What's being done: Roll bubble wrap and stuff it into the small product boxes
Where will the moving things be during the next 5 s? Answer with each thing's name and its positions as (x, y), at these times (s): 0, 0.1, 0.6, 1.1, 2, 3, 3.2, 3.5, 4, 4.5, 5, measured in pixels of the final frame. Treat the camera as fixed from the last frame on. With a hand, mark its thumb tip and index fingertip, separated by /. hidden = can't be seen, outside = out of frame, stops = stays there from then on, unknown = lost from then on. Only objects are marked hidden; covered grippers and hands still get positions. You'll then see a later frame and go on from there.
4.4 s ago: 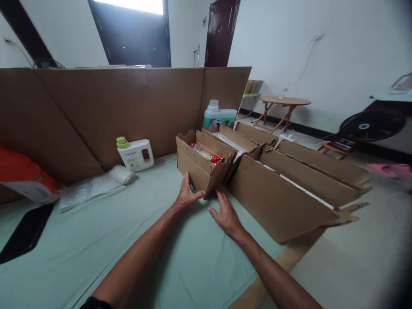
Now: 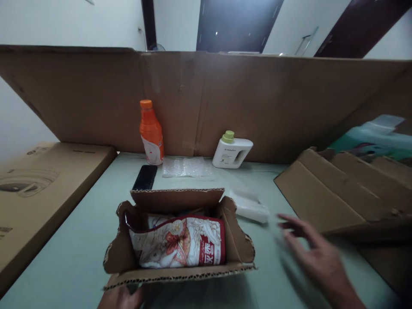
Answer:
small cardboard box with red and white pouch: (180, 239) (182, 239) (196, 180) (195, 184) stops
bubble wrap piece: (249, 207) (249, 207) (249, 207) (240, 214) (219, 306) (187, 303) (184, 306) (181, 307) (187, 303) (186, 303) (188, 267)
left hand: (145, 276)/(145, 264) (148, 276)/(150, 271) (174, 205)/(169, 193) (175, 243)/(165, 216) (205, 286)/(197, 240) outside/(158, 294) outside/(154, 300) outside/(154, 303) outside outside outside/(146, 295)
right hand: (281, 232)/(277, 215) (242, 267)/(237, 231) (215, 209)/(214, 197) (242, 238)/(236, 230) (249, 258)/(247, 256) (191, 216)/(191, 218) (196, 227)/(194, 211) outside (201, 262)/(199, 244) outside (201, 308)/(194, 279)

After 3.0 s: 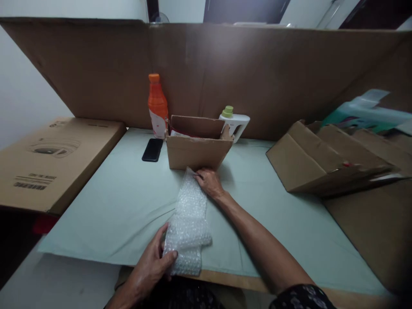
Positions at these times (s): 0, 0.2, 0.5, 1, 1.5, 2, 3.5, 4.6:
bubble wrap piece: (189, 225) (187, 224) (185, 222) (189, 221) (188, 219) (190, 203) (186, 221) (218, 215)
left hand: (178, 247)/(169, 222) (175, 249)/(166, 224) (174, 248)/(167, 225) (179, 244)/(179, 232) (174, 243)/(175, 228) (163, 238)/(162, 213) (177, 230)/(184, 216) (192, 185)/(190, 158)
right hand: (194, 175)/(193, 177) (198, 181)/(196, 170) (207, 239)/(193, 223) (200, 199)/(199, 191) (212, 251)/(192, 236) (199, 222)/(195, 210) (198, 231)/(191, 221) (222, 220)/(213, 215)

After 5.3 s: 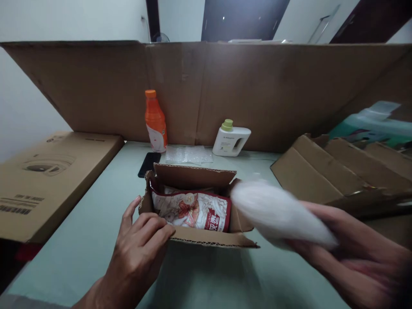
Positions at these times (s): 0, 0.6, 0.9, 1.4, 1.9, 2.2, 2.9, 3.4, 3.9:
small cardboard box with red and white pouch: (193, 211) (189, 207) (193, 209) (177, 216) (260, 242) outside outside outside outside
bubble wrap piece: (280, 215) (179, 216) (182, 224) (182, 224) (182, 224) (182, 224) hidden hidden hidden
left hand: (166, 230)/(175, 231) (167, 227)/(176, 224) (139, 240)/(123, 208) (154, 237)/(145, 212) (220, 255)/(213, 228) (336, 271)/(324, 234) outside/(341, 256) outside (227, 237)/(225, 214)
right hand: (282, 233)/(277, 210) (193, 217)/(200, 215) (262, 205)/(265, 199) (203, 245)/(211, 219) (292, 296)/(290, 272) outside outside outside outside

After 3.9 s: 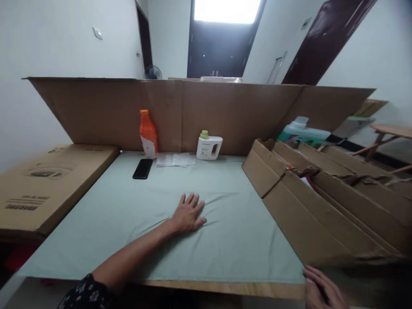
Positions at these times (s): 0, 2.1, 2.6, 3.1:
right hand: (309, 277)/(301, 270) (367, 212)/(356, 204) (342, 190)/(349, 194) (270, 208)/(266, 205)

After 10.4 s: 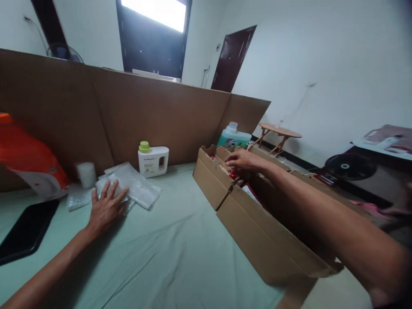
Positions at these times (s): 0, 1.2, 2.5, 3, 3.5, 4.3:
small cardboard box with red and white pouch: (274, 232) (274, 232) (275, 234) outside (127, 246) (125, 234)
bubble wrap piece: hidden (208, 95) (116, 168) (116, 168) (116, 168) (114, 164)
left hand: (126, 201)/(129, 190) (95, 257)/(95, 235) unknown
right hand: (227, 163)/(225, 164) (210, 100)/(213, 87) (289, 258)/(280, 254) outside (161, 284)/(159, 256) (106, 184)/(111, 182)

